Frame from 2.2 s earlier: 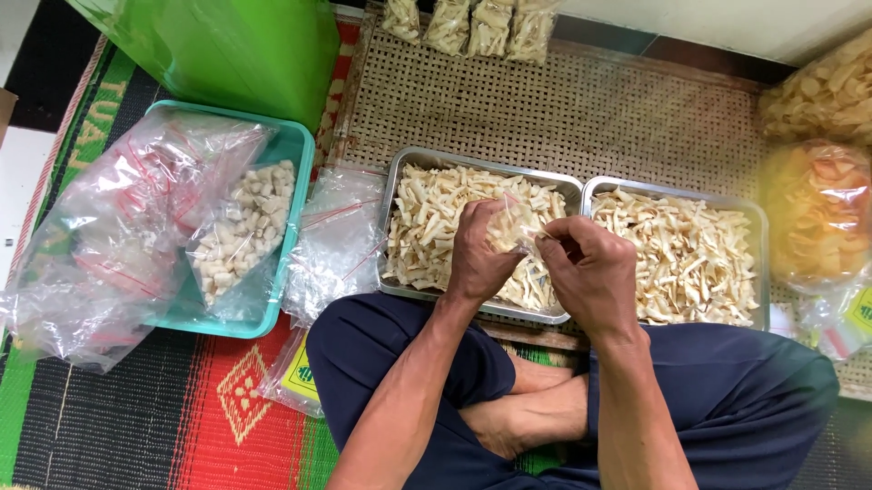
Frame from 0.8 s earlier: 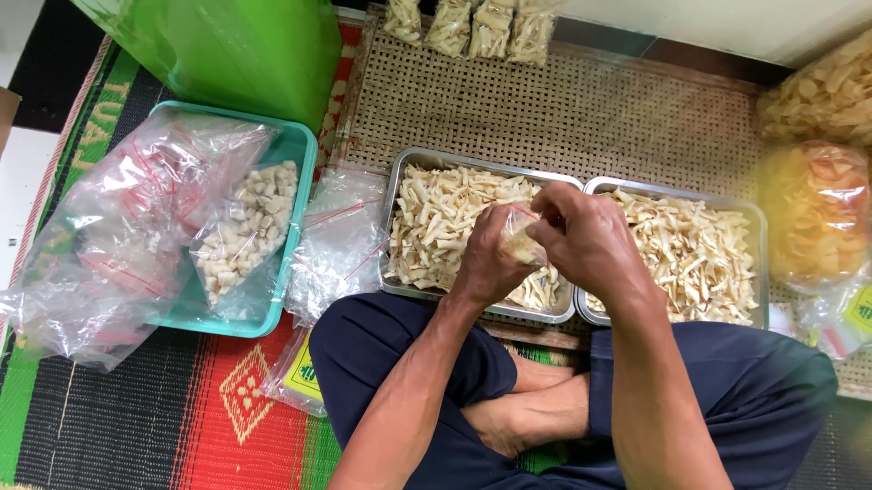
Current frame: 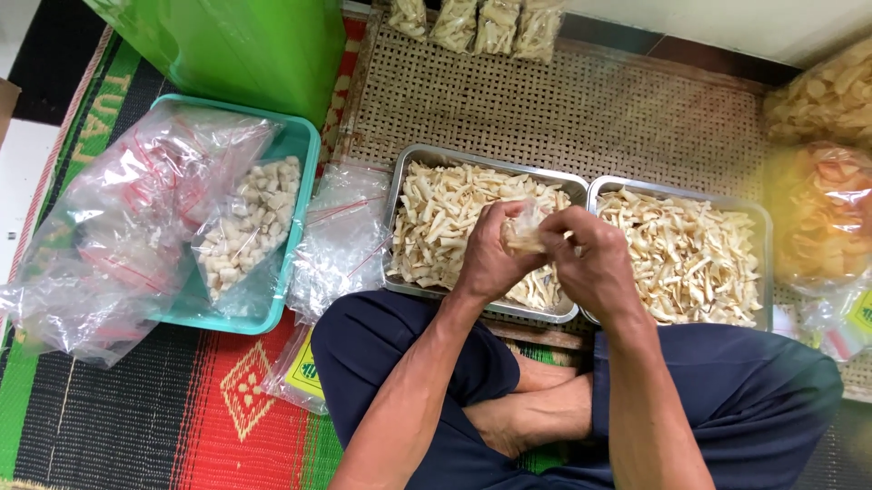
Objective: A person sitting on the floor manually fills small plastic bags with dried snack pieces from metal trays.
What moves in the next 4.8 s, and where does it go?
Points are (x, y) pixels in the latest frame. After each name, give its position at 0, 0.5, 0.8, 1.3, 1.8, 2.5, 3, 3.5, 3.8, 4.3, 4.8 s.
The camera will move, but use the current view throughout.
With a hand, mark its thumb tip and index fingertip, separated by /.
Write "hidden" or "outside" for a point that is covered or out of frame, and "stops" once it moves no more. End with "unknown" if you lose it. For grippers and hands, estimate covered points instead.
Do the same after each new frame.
small clear zip bag of snack sticks: (525, 230) (540, 220) (540, 222) (536, 222) (539, 224) (532, 245) (526, 242) (529, 239) (513, 228) (512, 232) (514, 238)
left hand: (557, 255)/(529, 207) (558, 260)/(529, 212) (554, 260)/(520, 221) (551, 247)/(517, 214) (546, 255)/(516, 233) (555, 284)/(538, 255) (554, 268)/(544, 233) (548, 262)/(530, 238) (543, 256)/(525, 210) (535, 257)/(515, 212) (542, 270)/(529, 223)
right hand: (545, 233)/(543, 232) (565, 217)/(575, 209) (566, 233)/(572, 232) (563, 225)/(568, 231) (570, 221)/(572, 235) (552, 248)/(555, 252) (541, 251)/(537, 250) (549, 255)/(550, 254) (564, 273)/(564, 263) (526, 288)/(529, 279) (564, 261)/(567, 251)

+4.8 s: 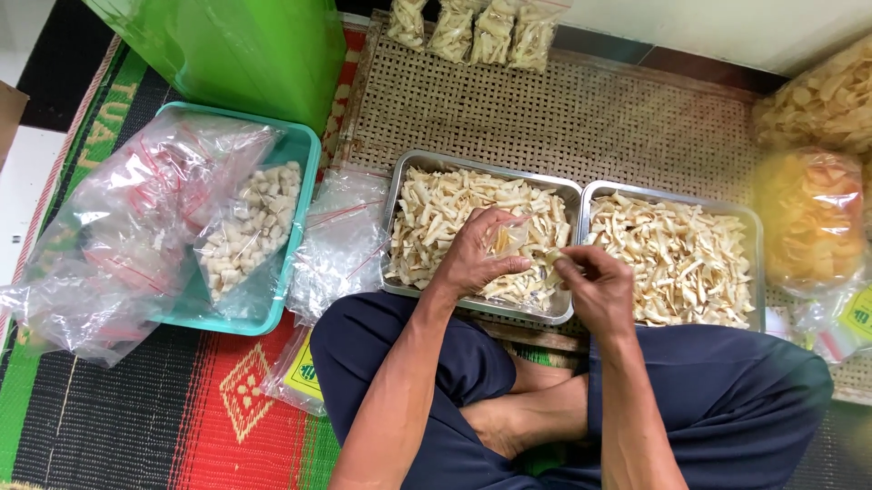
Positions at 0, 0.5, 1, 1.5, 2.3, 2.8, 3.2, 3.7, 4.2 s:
small clear zip bag of snack sticks: (508, 240) (509, 243) (511, 246) (514, 248) (512, 250) (514, 247) (524, 246) (527, 240) (528, 228)
pale dried snack piece: (552, 255) (519, 228) (519, 235) (521, 236) (524, 248) hidden hidden hidden hidden
left hand: (536, 270)/(523, 224) (542, 276)/(523, 240) (542, 271)/(529, 246) (542, 274)/(528, 248) (543, 273)/(531, 249) (544, 278)/(531, 235) (533, 278)/(526, 242) (540, 272)/(531, 230) (539, 265)/(527, 234)
right hand: (558, 262)/(561, 252) (519, 225)/(519, 219) (536, 239)/(525, 236) (531, 239)/(517, 229) (534, 253)/(522, 251) (530, 248)/(531, 238) (547, 244)/(543, 243) (559, 235)/(547, 238) (554, 228)/(554, 222)

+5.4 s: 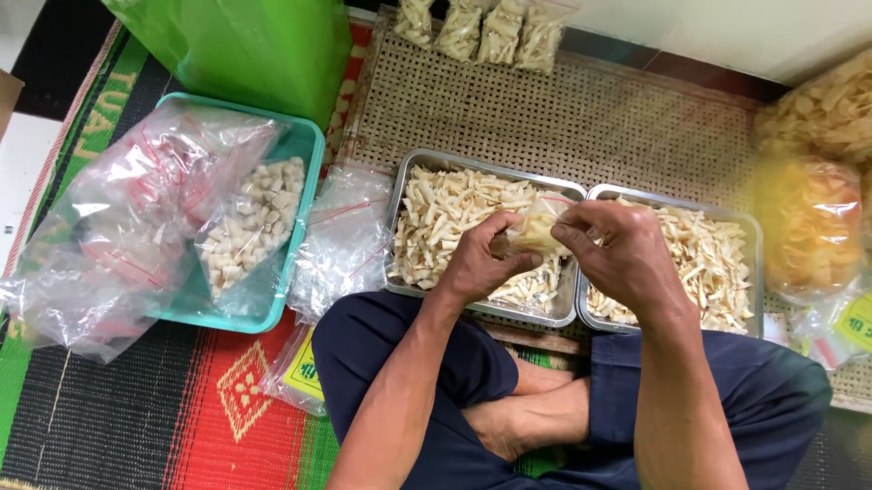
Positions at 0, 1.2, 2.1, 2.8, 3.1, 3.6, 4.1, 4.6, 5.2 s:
small clear zip bag of snack sticks: (537, 230) (535, 239) (509, 228) (518, 245) (523, 251) (522, 249) (525, 250) (521, 249) (529, 245)
pale dried snack piece: hidden hidden hidden (553, 282) (601, 252) (534, 245) hidden hidden hidden
left hand: (548, 263)/(536, 226) (549, 277)/(528, 253) (541, 256)/(516, 207) (554, 271)/(511, 205) (554, 273)/(522, 216) (550, 263)/(531, 215) (556, 274)/(531, 214) (554, 271)/(525, 211) (554, 290)/(529, 245)
right hand: (554, 230)/(561, 234) (562, 214)/(564, 205) (529, 298)/(533, 295) (543, 283)/(544, 288) (585, 251)/(581, 259) (530, 248)/(537, 254) (542, 246)/(542, 255) (530, 241)/(536, 256) (552, 242)/(558, 252)

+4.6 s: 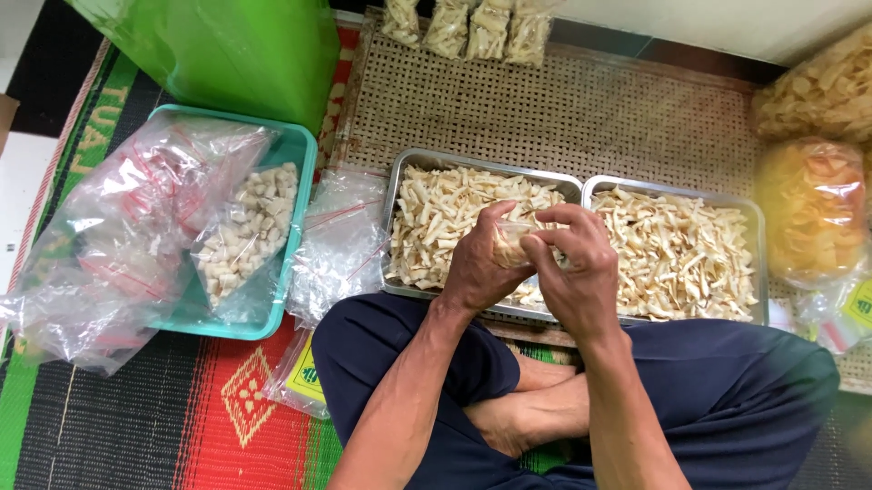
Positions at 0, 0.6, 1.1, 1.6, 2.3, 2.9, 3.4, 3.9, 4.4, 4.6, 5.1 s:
small clear zip bag of snack sticks: (515, 242) (523, 239) (507, 224) (490, 220) (515, 246) (512, 248) (508, 250) (515, 254) (516, 243) (520, 240) (523, 255)
pale dried snack piece: hidden hidden hidden hidden (571, 221) (516, 237) (508, 243) hidden hidden hidden hidden
left hand: (549, 264)/(518, 205) (550, 282)/(524, 238) (534, 249)/(507, 219) (522, 247)/(505, 208) (542, 270)/(521, 231) (543, 272)/(526, 234) (540, 274)/(524, 236) (545, 291)/(531, 232) (549, 275)/(532, 231) (544, 271)/(531, 232) (515, 231)/(534, 233)
right hand: (523, 234)/(530, 249) (545, 234)/(552, 244) (578, 225)/(581, 215) (506, 302)/(516, 289) (554, 235)/(578, 219) (533, 237)/(530, 236) (525, 252)/(519, 247) (520, 255)/(533, 247) (537, 237)/(536, 234) (540, 246)/(532, 246) (551, 240)/(552, 241)

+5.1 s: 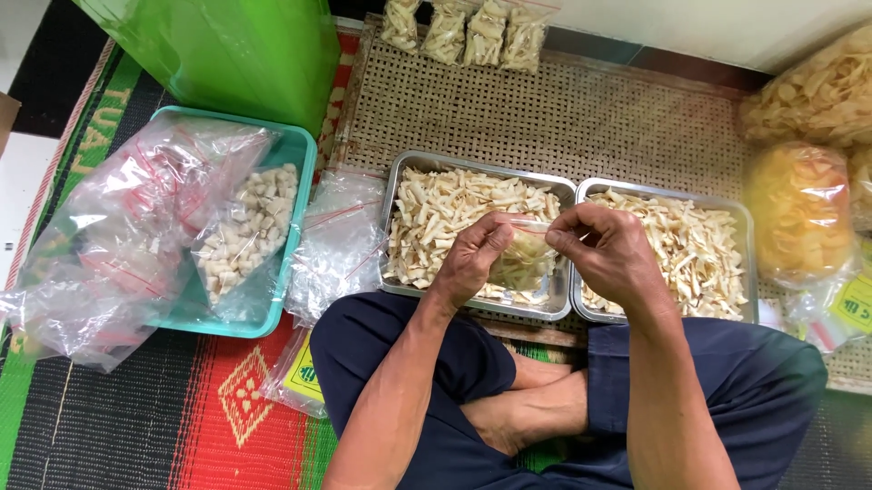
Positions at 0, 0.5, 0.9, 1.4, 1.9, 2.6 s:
left hand: (513, 229)/(532, 232) (499, 222)/(510, 221) (499, 226)/(500, 230) (518, 244)/(508, 240) (525, 250)/(508, 255) (549, 223)/(535, 219)
right hand: (549, 239)/(550, 239) (546, 240)/(548, 236) (548, 240)/(549, 247) (535, 252)/(538, 256) (521, 271)/(529, 239) (524, 273)/(527, 253)

